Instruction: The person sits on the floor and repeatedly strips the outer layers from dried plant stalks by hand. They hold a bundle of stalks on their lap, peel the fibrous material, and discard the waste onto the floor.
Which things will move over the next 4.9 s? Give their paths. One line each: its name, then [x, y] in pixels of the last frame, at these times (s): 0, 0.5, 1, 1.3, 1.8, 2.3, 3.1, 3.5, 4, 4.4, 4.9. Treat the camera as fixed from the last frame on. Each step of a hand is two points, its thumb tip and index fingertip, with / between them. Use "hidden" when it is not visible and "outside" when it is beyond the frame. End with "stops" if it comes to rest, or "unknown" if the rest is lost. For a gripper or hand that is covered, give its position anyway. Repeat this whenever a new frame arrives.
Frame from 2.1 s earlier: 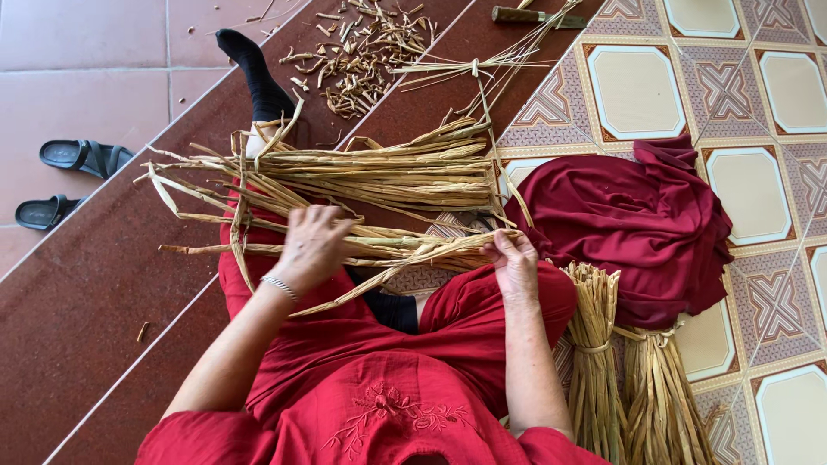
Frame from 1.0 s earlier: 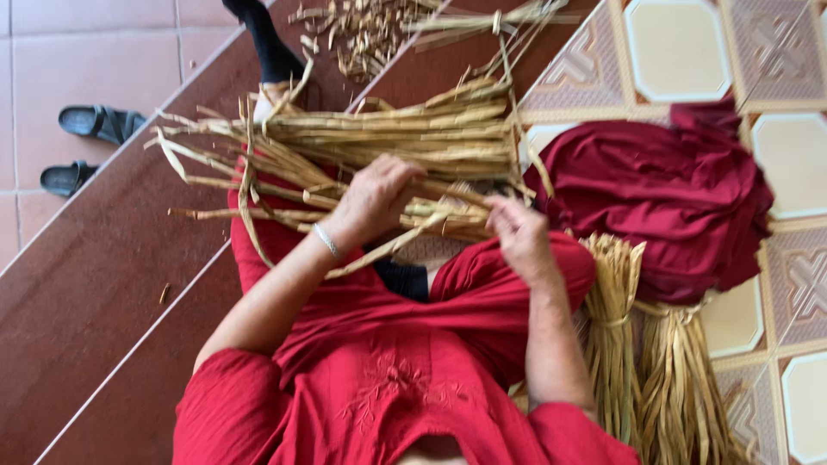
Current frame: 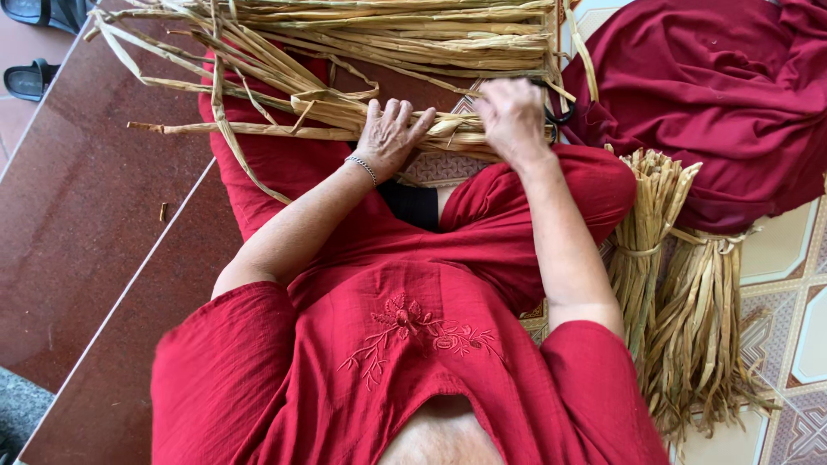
long golden-brown dried stalk: hidden [427, 54] [450, 69] [434, 69] [410, 129] [379, 108] [374, 99] [400, 132] [378, 112] [380, 111] [371, 116]
left hand: [411, 135]/[432, 107] [425, 149]/[423, 102] [423, 70]/[424, 52] [399, 80]/[412, 48] [395, 135]/[399, 146] [344, 111]/[353, 90] [360, 113]/[352, 87] [390, 137]/[394, 148] [353, 123]/[354, 107] [361, 106]/[373, 118] [350, 130]/[351, 108]
right hand: [477, 105]/[479, 91] [500, 61]/[499, 62] [533, 94]/[535, 79] [506, 113]/[503, 102] [483, 102]/[476, 95] [447, 134]/[446, 122] [437, 116]/[436, 106] [442, 110]/[437, 102] [431, 125]/[429, 116] [422, 120]/[418, 104] [418, 129]/[410, 117]

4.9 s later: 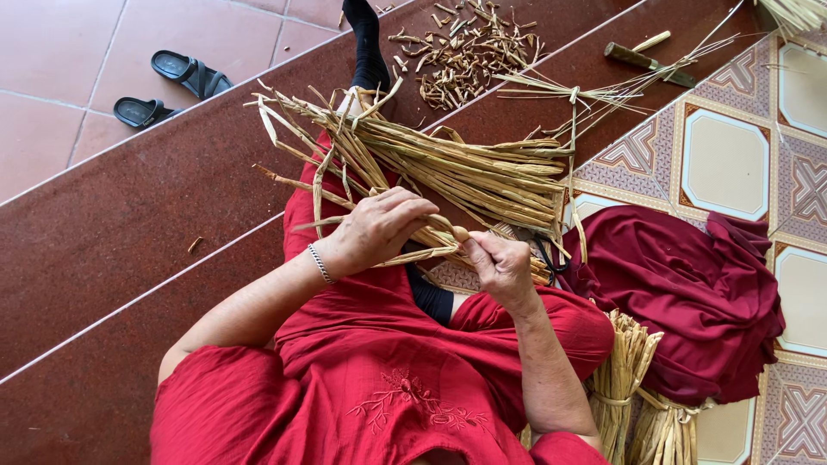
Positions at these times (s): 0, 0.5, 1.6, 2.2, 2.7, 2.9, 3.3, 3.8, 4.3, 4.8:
long golden-brown dried stalk: [437, 222] [458, 224] [447, 225] [447, 227] [447, 234] [447, 239] [444, 246] [443, 243] [447, 249] [437, 244]
left hand: [421, 226]/[431, 211] [451, 232]/[447, 236] [435, 224]/[441, 213] [434, 228]/[442, 216] [437, 237]/[438, 231] [443, 246]/[446, 232] [437, 248]/[436, 241] [420, 244]/[440, 228] [439, 250]/[436, 258] [421, 251]/[431, 238]
right hand: [463, 241]/[458, 232] [492, 220]/[489, 214] [493, 239]/[489, 233] [481, 239]/[477, 230] [474, 252]/[468, 241] [470, 251]/[465, 242] [465, 258]/[460, 251] [462, 261]/[450, 264] [467, 248]/[464, 238] [455, 255]/[457, 246]

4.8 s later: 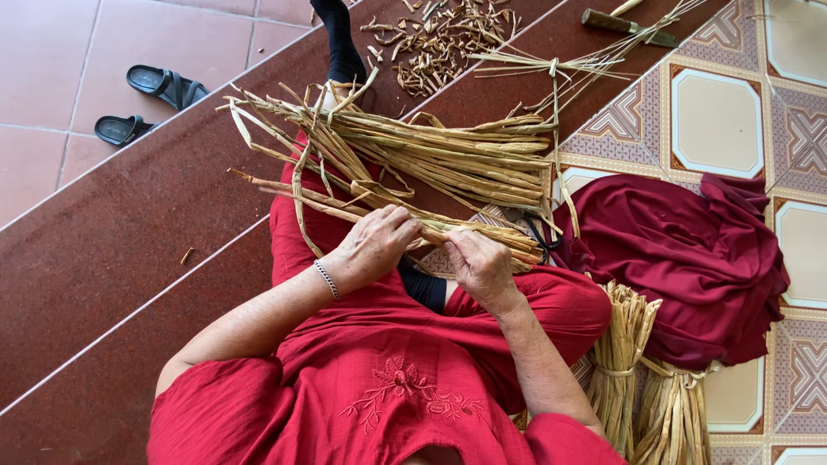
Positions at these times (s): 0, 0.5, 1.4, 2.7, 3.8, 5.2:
long golden-brown dried stalk: [426, 232] [432, 244] [436, 250] [440, 229] hidden hidden
pale greenish dried stalk: hidden hidden hidden hidden [442, 190] [431, 134]
left hand: [411, 241]/[420, 227] [429, 252]/[424, 260] [437, 252]/[441, 242] [427, 241]/[428, 228] [421, 274]/[430, 234] [466, 157]/[487, 143]
right hand: [446, 242]/[447, 233] [440, 246]/[438, 239] [444, 247]/[446, 246] [494, 239]/[497, 233] [493, 199]/[495, 202] [540, 208]/[541, 203]

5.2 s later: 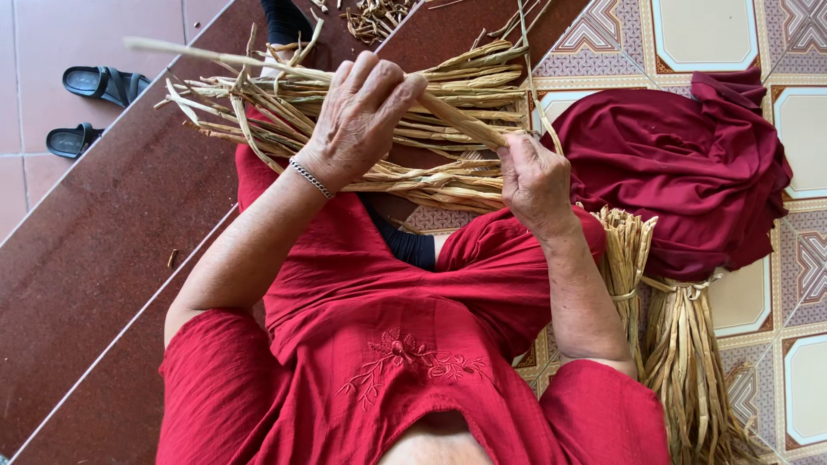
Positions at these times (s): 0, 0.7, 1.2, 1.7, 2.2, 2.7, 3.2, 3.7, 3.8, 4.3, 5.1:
pale greenish dried stalk: [355, 80] [333, 129] [324, 137] [366, 185] [314, 168] [351, 171] [367, 215] [384, 243] [384, 244] [365, 234] [429, 203]
left hand: [400, 102]/[419, 80] [376, 136]/[379, 124] [370, 155]/[381, 128] [378, 171]/[379, 182] [371, 161]/[369, 153] [380, 165]/[375, 155] [395, 212]/[388, 204] [408, 224]/[412, 190] [411, 224]/[413, 192] [416, 205]/[410, 199] [409, 220]/[406, 191]
right hand: [502, 146]/[503, 140] [451, 166]/[452, 152] [447, 162]/[442, 153] [433, 149]/[434, 138] [429, 159]/[431, 157] [421, 159]/[423, 146] [429, 181]/[426, 178] [418, 202]/[421, 197] [420, 203]/[421, 196] [417, 204]/[417, 198] [472, 205]/[476, 177]

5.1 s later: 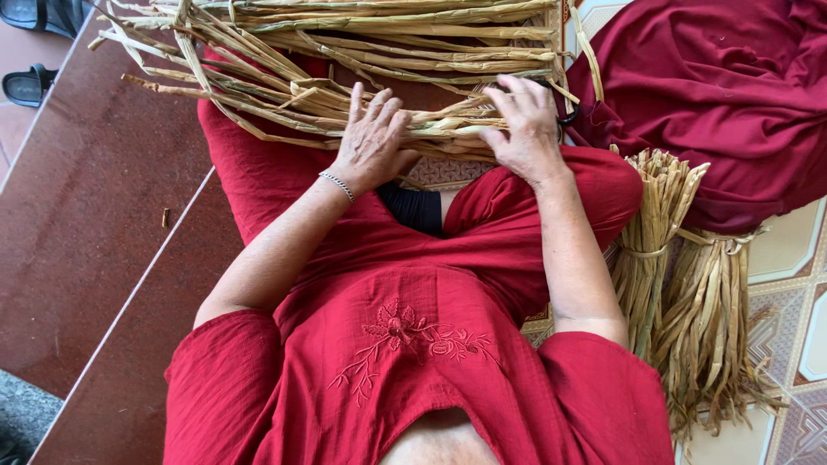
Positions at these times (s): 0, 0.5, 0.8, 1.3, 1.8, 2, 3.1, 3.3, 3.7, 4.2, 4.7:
pale greenish dried stalk: [433, 130] [445, 148] [445, 148] hidden hidden hidden hidden hidden hidden hidden hidden
dried stalk with bent cream tip: hidden hidden [387, 59] [415, 64] [428, 58] [436, 25] [422, 83] [416, 85] [418, 120] [416, 104] [423, 162]
left hand: [409, 154]/[403, 117] [409, 153]/[426, 127] [409, 156]/[421, 130] [432, 94]/[430, 21] [449, 70]/[458, 32] [444, 53]/[453, 22] [432, 83]/[431, 92] [432, 93]/[427, 64] [441, 111]/[437, 122] [428, 108]/[430, 95] [447, 172]/[457, 141]
right hand: [484, 132]/[490, 96] [457, 83]/[458, 84] [464, 61]/[465, 60] [520, 100]/[509, 45] [539, 103]/[530, 73] [556, 73]/[550, 67] [480, 105]/[483, 89] [489, 106]/[482, 108] [501, 97]/[493, 93] [477, 104]/[476, 100] [465, 150]/[463, 149]

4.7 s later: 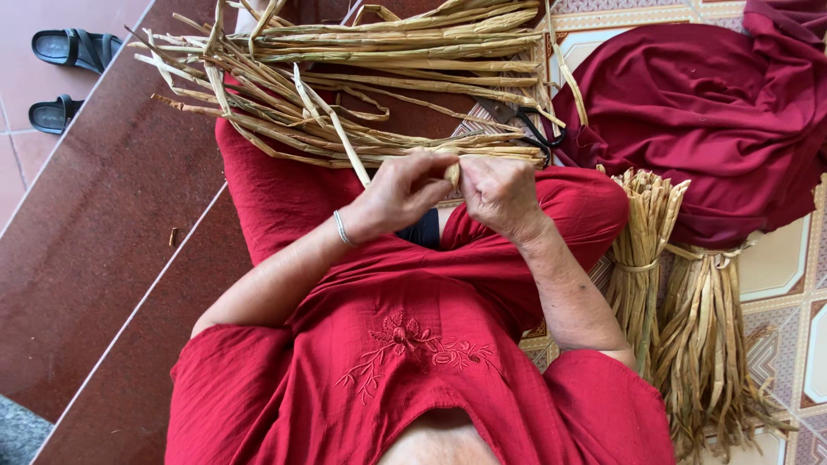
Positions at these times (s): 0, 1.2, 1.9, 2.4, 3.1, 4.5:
dried stalk with bent cream tip: [426, 177] [402, 173] [427, 190] stops
long brown dried stalk: hidden [410, 87] outside outside outside outside
left hand: [447, 187]/[456, 161] [409, 192]/[407, 191] [483, 17]/outside unknown
right hand: [463, 168]/[462, 168] [479, 104]/[479, 110] outside outside [581, 53]/[584, 47] [510, 36]/[496, 39]

